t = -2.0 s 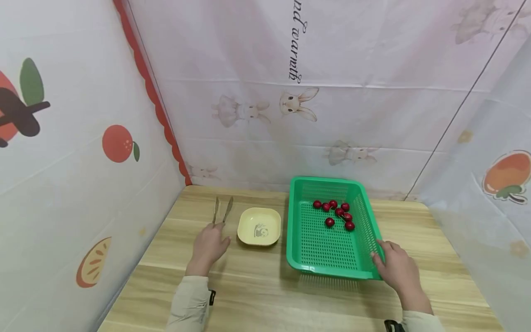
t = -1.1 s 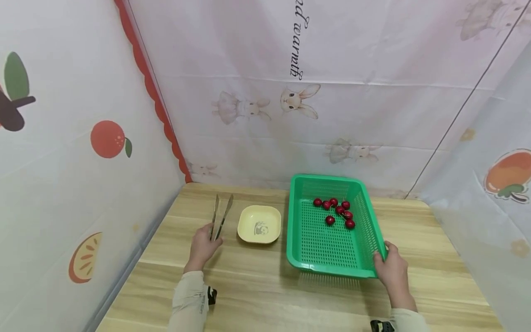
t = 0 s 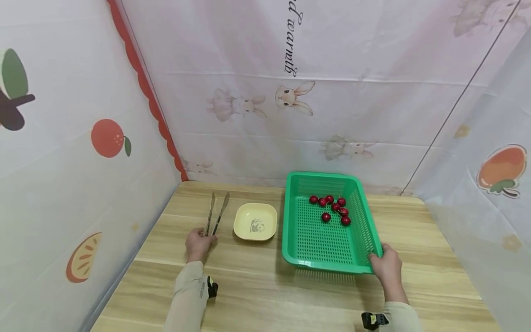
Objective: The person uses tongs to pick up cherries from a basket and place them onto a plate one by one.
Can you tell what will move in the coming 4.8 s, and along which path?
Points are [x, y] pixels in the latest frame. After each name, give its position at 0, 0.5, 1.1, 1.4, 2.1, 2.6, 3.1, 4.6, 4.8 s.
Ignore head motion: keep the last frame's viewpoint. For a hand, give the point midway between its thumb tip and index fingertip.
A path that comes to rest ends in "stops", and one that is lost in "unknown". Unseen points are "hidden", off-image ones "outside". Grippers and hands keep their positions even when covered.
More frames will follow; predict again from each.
metal tongs: [216, 215] [216, 216] [211, 214] [210, 214] [212, 213] [215, 211] [225, 205] [270, 194] [279, 194]
left hand: [207, 233] [209, 238] [203, 230] [203, 224] [201, 223] [205, 219] [213, 213] [260, 199] [268, 198]

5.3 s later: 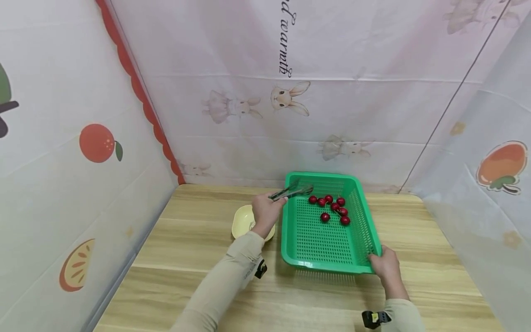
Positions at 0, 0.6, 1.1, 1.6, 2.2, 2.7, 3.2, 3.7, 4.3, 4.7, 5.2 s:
metal tongs: [290, 193] [303, 191] [306, 194] [304, 197] [308, 198] [313, 199] [316, 200] [317, 194] [308, 197] [306, 200] [302, 205]
left hand: [280, 195] [292, 192] [298, 194] [297, 201] [299, 199] [300, 198] [302, 198] [303, 193] [297, 199] [295, 200] [292, 206]

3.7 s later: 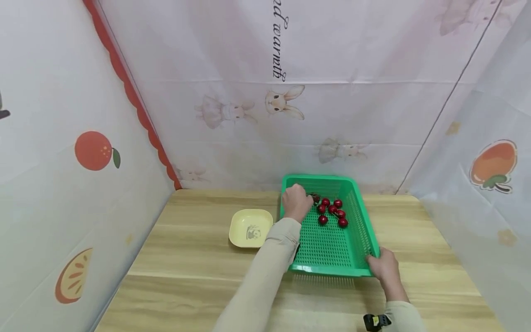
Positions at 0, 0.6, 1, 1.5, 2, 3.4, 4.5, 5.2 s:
metal tongs: [313, 198] [305, 201] [302, 205] [298, 210] [297, 215] [250, 219] [231, 230] [226, 233]
red cherry: [315, 198] [311, 199] [312, 202] [312, 205] [312, 209] [271, 200] [248, 213] [244, 220]
left hand: [299, 197] [293, 204] [291, 205] [288, 211] [284, 218] [238, 228] [219, 240] [213, 242]

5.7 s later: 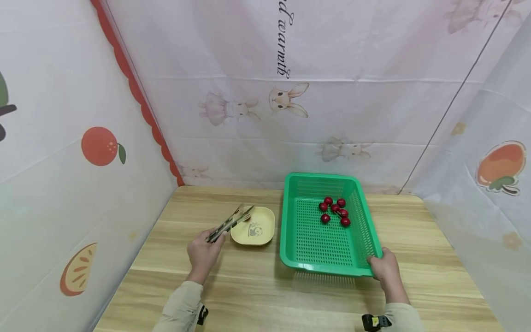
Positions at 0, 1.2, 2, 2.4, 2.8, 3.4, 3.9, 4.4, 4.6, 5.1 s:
metal tongs: [230, 224] [254, 203] [278, 196] [290, 196] [301, 193] [308, 194] [314, 203] [320, 209] [321, 209] [321, 203]
left hand: [218, 232] [242, 210] [266, 204] [279, 198] [290, 196] [299, 200] [302, 204] [307, 207] stops

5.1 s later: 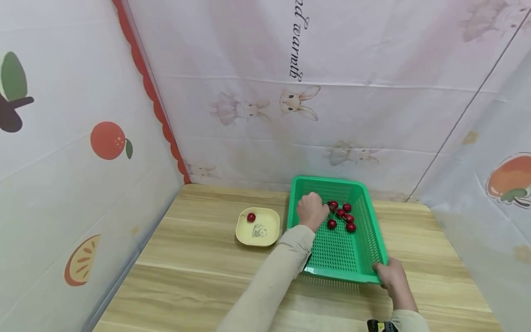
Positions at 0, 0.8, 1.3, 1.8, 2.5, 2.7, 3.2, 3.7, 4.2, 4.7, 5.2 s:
metal tongs: [328, 207] [321, 207] [309, 208] [307, 212] [319, 230] [322, 234] [319, 235] [323, 226] [325, 228] stops
red cherry: [330, 207] [329, 207] [321, 207] [330, 249] [330, 249] [330, 249] [333, 241] [331, 232] stops
left hand: [315, 207] [309, 208] [299, 206] [296, 210] [308, 225] [310, 228] [306, 233] [309, 223] [312, 221] stops

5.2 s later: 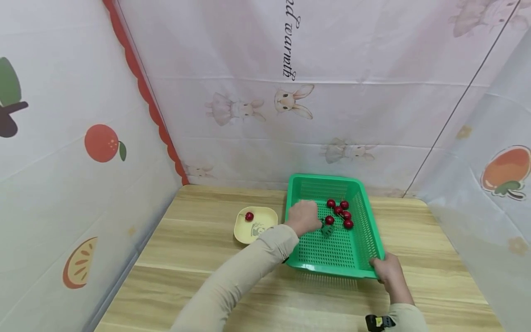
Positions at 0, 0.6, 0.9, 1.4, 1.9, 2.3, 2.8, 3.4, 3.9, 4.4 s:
metal tongs: [324, 226] [323, 224] [323, 223] [313, 218] [301, 220] [286, 219] [264, 221] [244, 226] stops
red cherry: [326, 230] [325, 229] [327, 227] [325, 219] [318, 216] [306, 209] [286, 202] [261, 206] [256, 212] [260, 220]
left hand: [310, 220] [307, 218] [307, 216] [302, 219] [289, 220] [272, 223] [251, 229] [231, 235] stops

